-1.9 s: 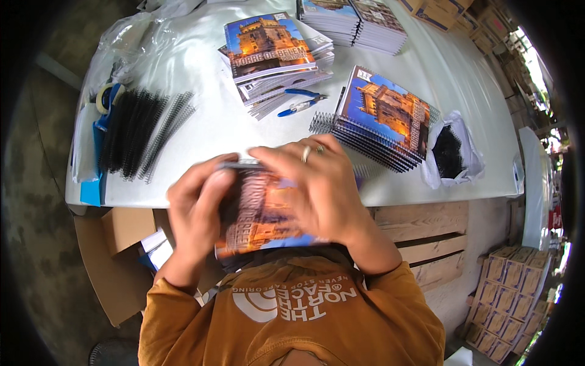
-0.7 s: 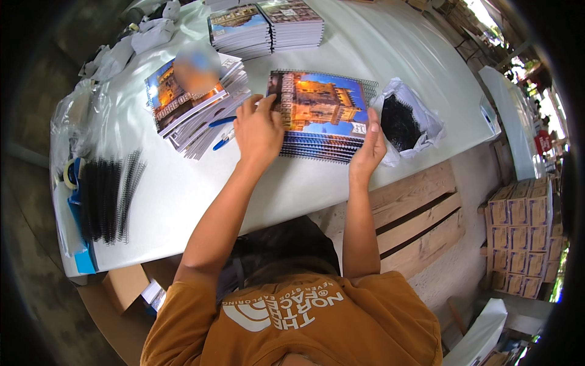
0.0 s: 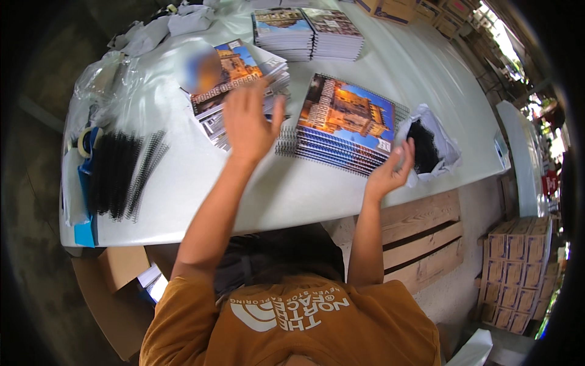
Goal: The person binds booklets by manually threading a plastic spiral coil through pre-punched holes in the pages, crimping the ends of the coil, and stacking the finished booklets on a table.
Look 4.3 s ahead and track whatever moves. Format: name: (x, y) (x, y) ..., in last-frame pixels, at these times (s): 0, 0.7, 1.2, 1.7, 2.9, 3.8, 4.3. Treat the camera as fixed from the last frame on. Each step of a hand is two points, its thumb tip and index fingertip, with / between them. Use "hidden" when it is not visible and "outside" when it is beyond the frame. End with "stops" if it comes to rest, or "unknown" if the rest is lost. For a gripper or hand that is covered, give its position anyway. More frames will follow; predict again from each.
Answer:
Torre de Belém booklet: (222, 75) (220, 100) (226, 68) (223, 66) (238, 181) (236, 176) (235, 174)
left hand: (275, 91)/(263, 75) (221, 143)/(225, 129) (228, 92)/(227, 92) (203, 80)/(203, 75) (162, 178)/(150, 166) (142, 160)/(138, 166) (132, 161)/(137, 156)
right hand: (400, 147)/(403, 142) (267, 169)/(262, 132) (263, 120)/(280, 93) (243, 123)/(231, 100) (265, 184)/(257, 167) (263, 180)/(255, 164) (262, 176)/(255, 161)

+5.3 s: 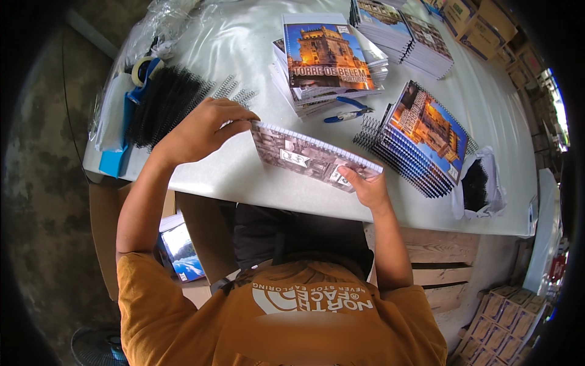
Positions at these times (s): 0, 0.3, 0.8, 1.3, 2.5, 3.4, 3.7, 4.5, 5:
Torre de Belém booklet: (312, 157) (309, 164) (287, 180) (287, 195) (294, 180) (289, 187) (283, 189) (291, 162) (291, 162)
black plastic spiral coil: (217, 112) (218, 117) (221, 131) (218, 157) (255, 149) (239, 143) (238, 148) (259, 126) (258, 127)
left hand: (248, 131)/(251, 115) (249, 137)/(251, 117) (270, 179)/(212, 116) (247, 207)/(191, 137) (305, 215)/(279, 146) (309, 222)/(272, 144) (305, 230)/(286, 150) (342, 133)/(317, 134) (341, 134)/(320, 130)
right hand: (340, 170)/(337, 153) (337, 175)/(330, 157) (316, 192)/(311, 177) (307, 205)/(303, 189) (311, 190)/(303, 167) (297, 196)/(293, 170) (297, 201)/(292, 174) (322, 170)/(324, 158) (335, 163)/(323, 154)

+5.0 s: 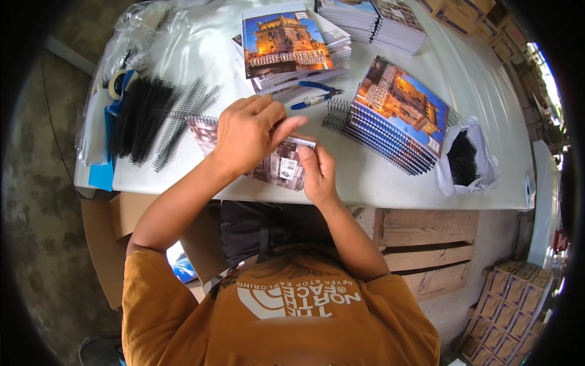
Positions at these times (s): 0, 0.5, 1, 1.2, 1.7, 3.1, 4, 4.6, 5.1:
Torre de Belém booklet: (255, 153) (254, 151) (250, 153) (254, 150) (249, 156) (243, 159) (269, 188) (373, 80) (406, 103)
black plastic spiral coil: (215, 123) (225, 123) (226, 124) (231, 121) (234, 133) (230, 142) (297, 156) (359, 160) (390, 125)
left hand: (299, 118)/(277, 116) (295, 112)/(279, 110) (289, 104)/(280, 93) (293, 114)/(281, 103) (291, 119)/(280, 112) (280, 230)/(264, 181) (248, 159)/(253, 146) (282, 97)/(252, 57) (341, 85)/(343, 59)
right hand: (299, 148)/(288, 141) (292, 150)/(286, 130) (280, 158)/(271, 142) (282, 155)/(278, 137) (278, 157)/(281, 138) (269, 168)/(263, 145) (262, 161)/(268, 150) (453, 132)/(468, 122) (434, 150)/(452, 157)

